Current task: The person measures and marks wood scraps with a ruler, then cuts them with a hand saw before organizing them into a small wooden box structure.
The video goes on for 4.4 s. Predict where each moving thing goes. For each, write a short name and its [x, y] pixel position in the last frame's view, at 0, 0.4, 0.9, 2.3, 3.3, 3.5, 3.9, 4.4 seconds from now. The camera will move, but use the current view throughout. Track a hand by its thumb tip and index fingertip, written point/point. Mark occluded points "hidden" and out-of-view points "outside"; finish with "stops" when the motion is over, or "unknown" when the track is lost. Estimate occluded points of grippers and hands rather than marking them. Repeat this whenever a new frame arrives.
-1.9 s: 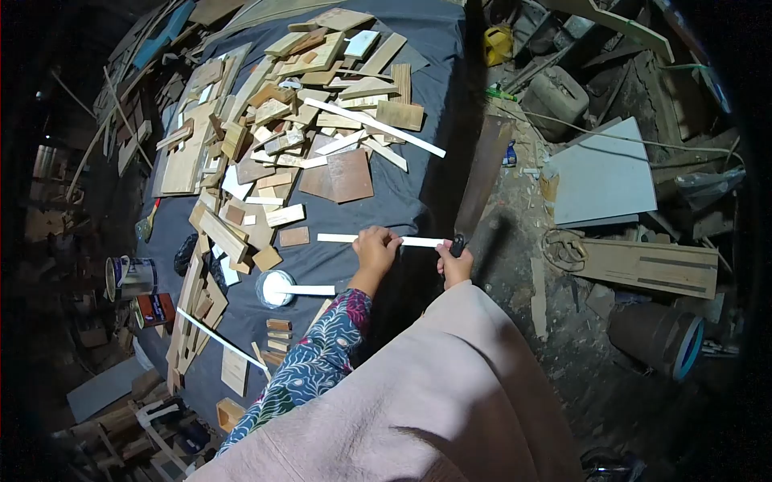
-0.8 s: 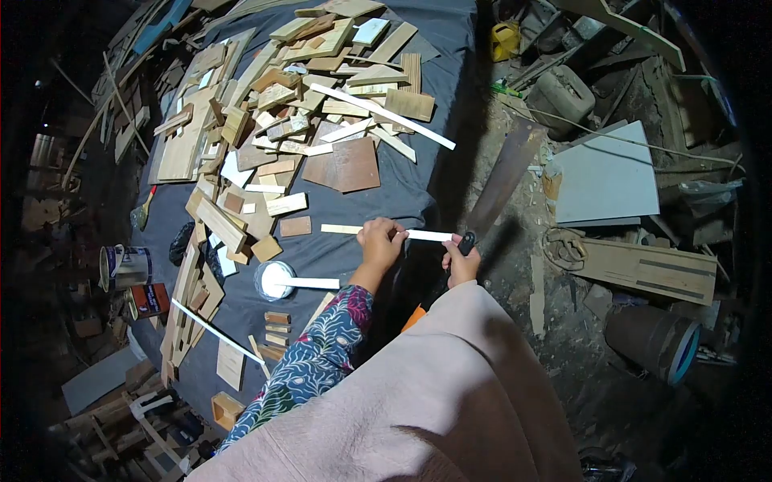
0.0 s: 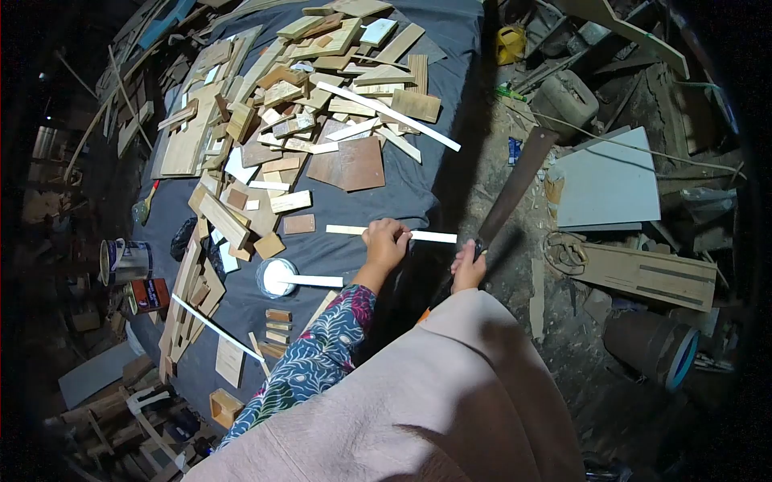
hand saw: [513, 193] [430, 239] [409, 221] [410, 214] [406, 216] [401, 205] [406, 222] [395, 202]
right hand: [467, 243]/[463, 250] [424, 273]/[435, 275] [414, 279]/[424, 280] [410, 278]/[420, 280] [410, 275]/[421, 276] [409, 272]/[421, 272] [408, 279]/[423, 278] [407, 268]/[422, 266]

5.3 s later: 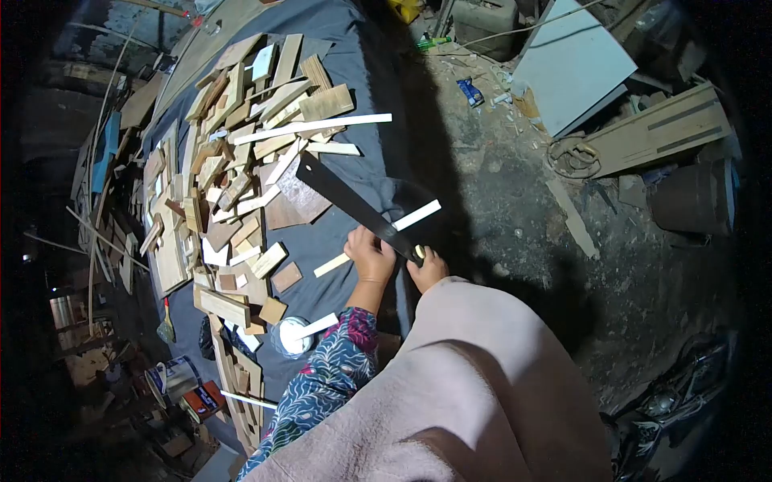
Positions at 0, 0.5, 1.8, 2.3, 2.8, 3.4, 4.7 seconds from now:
hand saw: [356, 207] [373, 215] [378, 222] [357, 206] [358, 207] [348, 207] [355, 202]

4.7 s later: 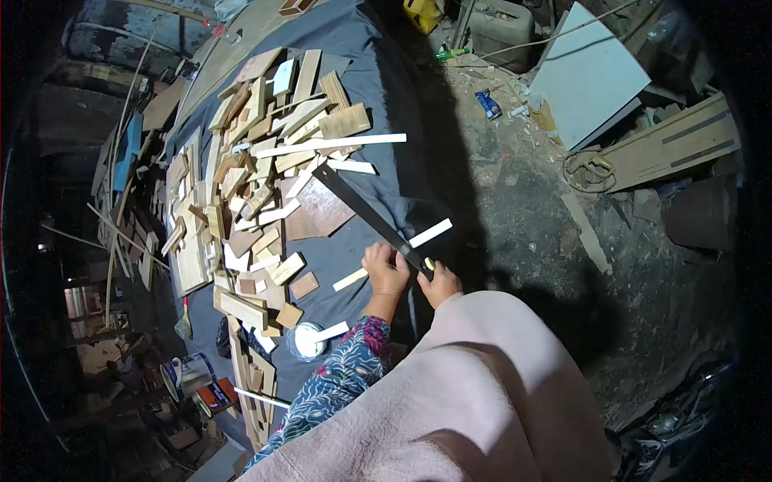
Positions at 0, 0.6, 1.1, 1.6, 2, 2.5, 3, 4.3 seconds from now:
hand saw: [370, 218] [372, 219] [369, 213] [380, 226] [384, 230] [379, 229] [374, 224] [365, 216]

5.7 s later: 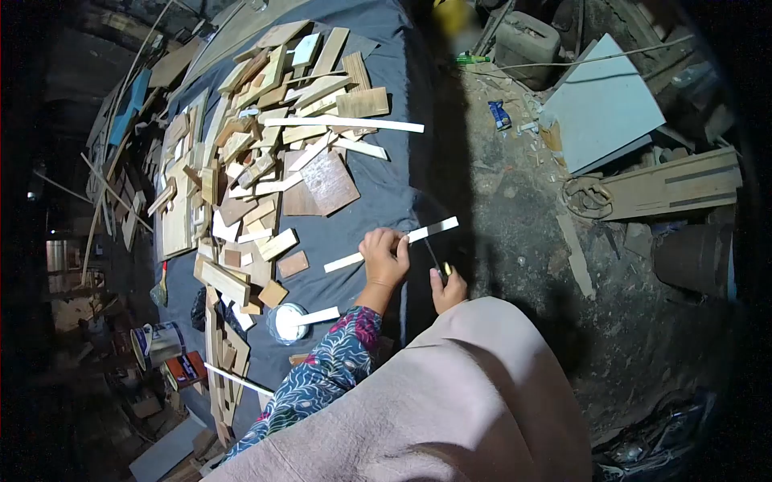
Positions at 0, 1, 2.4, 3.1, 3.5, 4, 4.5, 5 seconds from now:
hand saw: [426, 241] [380, 216] [391, 234] [382, 220] [391, 218] [375, 202] [399, 186] [381, 175]
right hand: [432, 270]/[444, 268] [420, 272]/[436, 264] [427, 280]/[442, 269] [428, 274]/[441, 273] [426, 272]/[438, 276] [415, 258]/[427, 255] [414, 254]/[422, 254] [417, 251]/[426, 250]

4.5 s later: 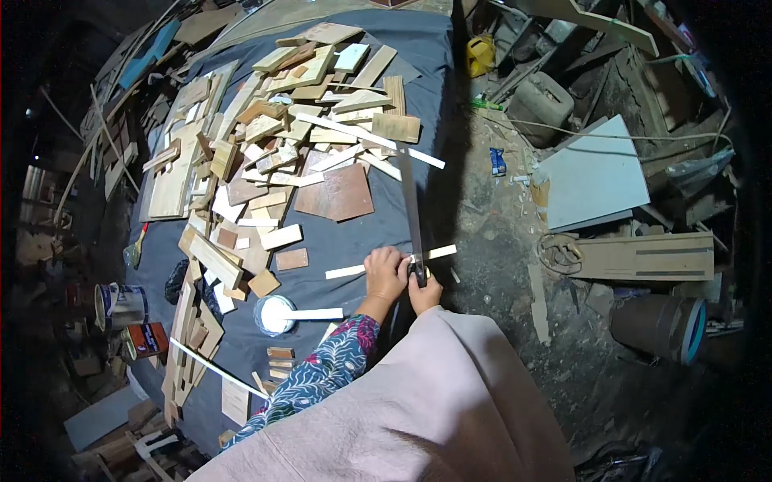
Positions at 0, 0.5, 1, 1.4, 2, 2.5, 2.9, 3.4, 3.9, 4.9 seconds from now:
hand saw: [411, 211] [401, 198] [434, 181] [456, 167] [468, 151] [486, 111] [422, 163] [429, 181] [470, 209] [434, 178]
thin pale wood strip: [392, 263] [394, 262] [404, 245] [416, 241] [426, 234] [404, 229] [394, 245] [404, 254] [402, 235] [404, 208]
left hand: [409, 260]/[403, 258] [411, 265]/[407, 254] [418, 251]/[423, 238] [438, 250]/[445, 232] [448, 243]/[459, 224] [427, 224]/[426, 213] [415, 225]/[411, 226] [422, 230]/[419, 237] [422, 226]/[416, 222] [422, 203]/[416, 202]
right hand: [411, 274]/[417, 275] [419, 272]/[425, 273] [430, 256]/[439, 260] [451, 252]/[456, 259] [466, 242]/[471, 255] [484, 227]/[490, 238] [468, 262]/[480, 266] [471, 279]/[483, 280] [482, 285]/[488, 288] [430, 234]/[440, 234]

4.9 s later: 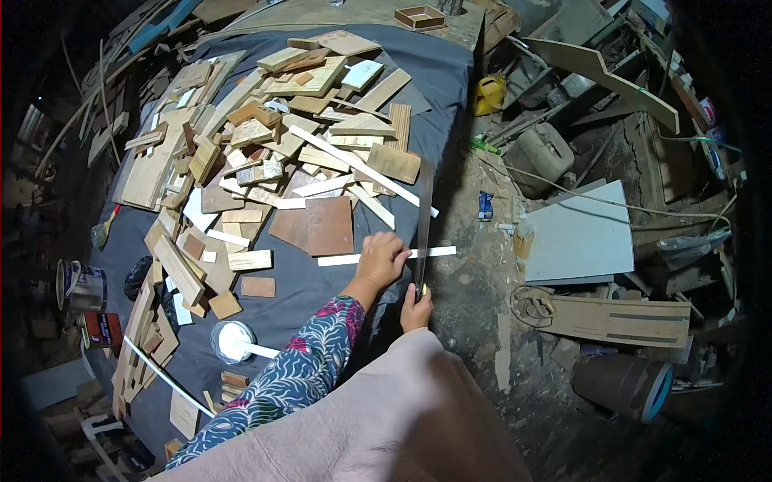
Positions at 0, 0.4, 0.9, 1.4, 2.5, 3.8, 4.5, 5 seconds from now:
hand saw: [425, 225] [424, 225] [418, 245] [416, 223] [418, 253] [416, 216] [425, 209] [516, 275]
thin pale wood strip: [387, 255] [386, 254] [389, 254] [388, 255] hidden [386, 253] [368, 257] [367, 257]
right hand: [410, 285]/[419, 285] [411, 285]/[420, 285] [410, 295]/[421, 294] [410, 283]/[419, 283] [412, 301]/[420, 302] [410, 276]/[419, 275] [411, 269]/[418, 270] [477, 323]/[481, 325]

